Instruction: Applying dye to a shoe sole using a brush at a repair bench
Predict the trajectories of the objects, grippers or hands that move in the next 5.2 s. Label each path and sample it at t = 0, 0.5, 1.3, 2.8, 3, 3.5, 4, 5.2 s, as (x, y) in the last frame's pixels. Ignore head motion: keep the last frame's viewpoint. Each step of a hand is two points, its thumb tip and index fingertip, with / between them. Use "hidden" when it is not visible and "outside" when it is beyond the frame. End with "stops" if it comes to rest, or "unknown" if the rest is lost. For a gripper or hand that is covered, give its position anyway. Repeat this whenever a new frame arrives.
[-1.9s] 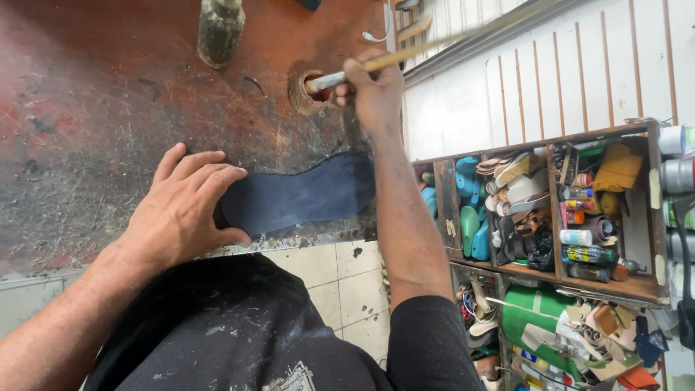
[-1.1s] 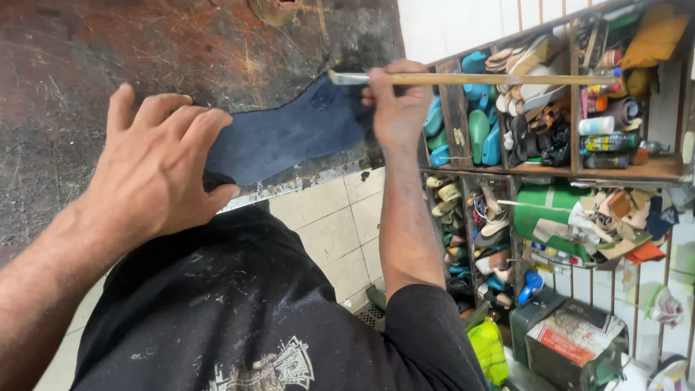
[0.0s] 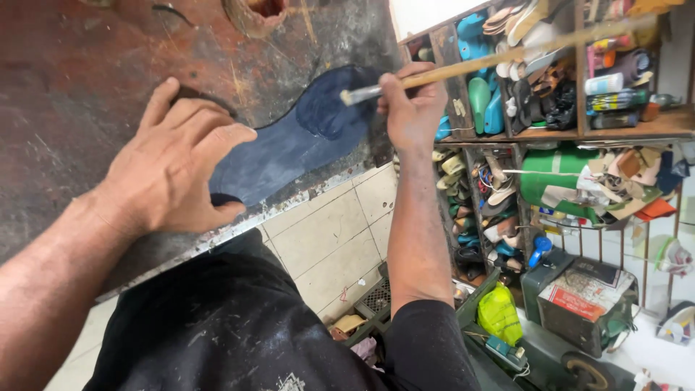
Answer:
long wooden-handled brush: (500, 59) outside outside (499, 184) (497, 166) (495, 122) (500, 165) outside
right hand: (387, 73)/(399, 78) outside outside (396, 143)/(398, 152) (400, 130)/(406, 140) (357, 137)/(366, 134) (396, 136)/(399, 148) outside

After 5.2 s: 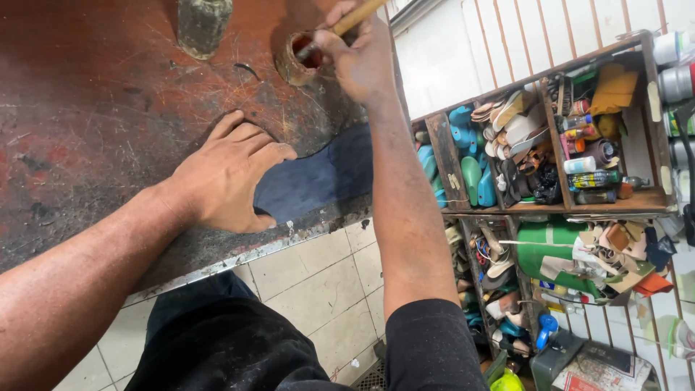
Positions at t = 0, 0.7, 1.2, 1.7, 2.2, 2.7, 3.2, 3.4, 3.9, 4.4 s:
long wooden-handled brush: (350, 21) (465, 131) (436, 145) (491, 169) (507, 216) (493, 217) (470, 187) (457, 234) (427, 63) (433, 112)
small round dye jar: (300, 58) (300, 58) (300, 58) (300, 58) (300, 58) (300, 58) (300, 58) (300, 58) (300, 58) (312, 76)
left hand: (268, 229)/(291, 155) (267, 232)/(291, 158) (265, 232)/(290, 165) (264, 234)/(291, 163) (263, 236)/(291, 164) (262, 232)/(286, 162) (269, 236)/(296, 165) (271, 224)/(297, 157) (300, 213)/(286, 137) (307, 87)/(311, 25)
right hand: (318, 31)/(328, 28) (386, 137)/(392, 143) (356, 157)/(366, 159) (391, 167)/(390, 175) (417, 190)/(425, 194) (403, 178)/(408, 188) (378, 181)/(385, 188) (399, 171)/(402, 175) (339, 57)/(345, 58) (341, 87)/(347, 90)

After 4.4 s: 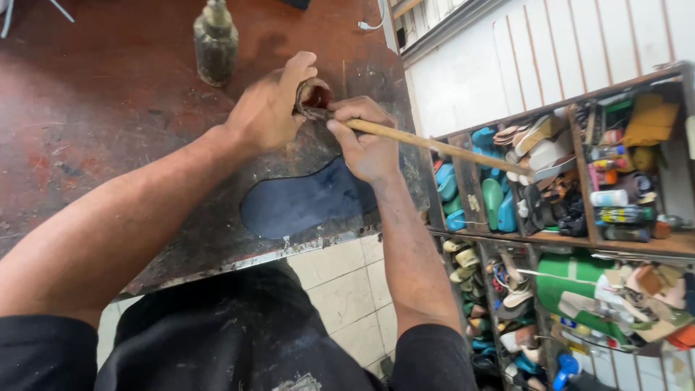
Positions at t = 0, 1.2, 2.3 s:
long wooden-handled brush: (418, 141) (400, 209) (433, 255)
small round dye jar: (313, 99) (295, 99) hidden
left hand: (306, 109)/(311, 55) (275, 128)/(264, 120) (285, 245)/(275, 182)
right hand: (332, 114)/(337, 117) (321, 207)/(331, 209) (356, 217)/(357, 226)

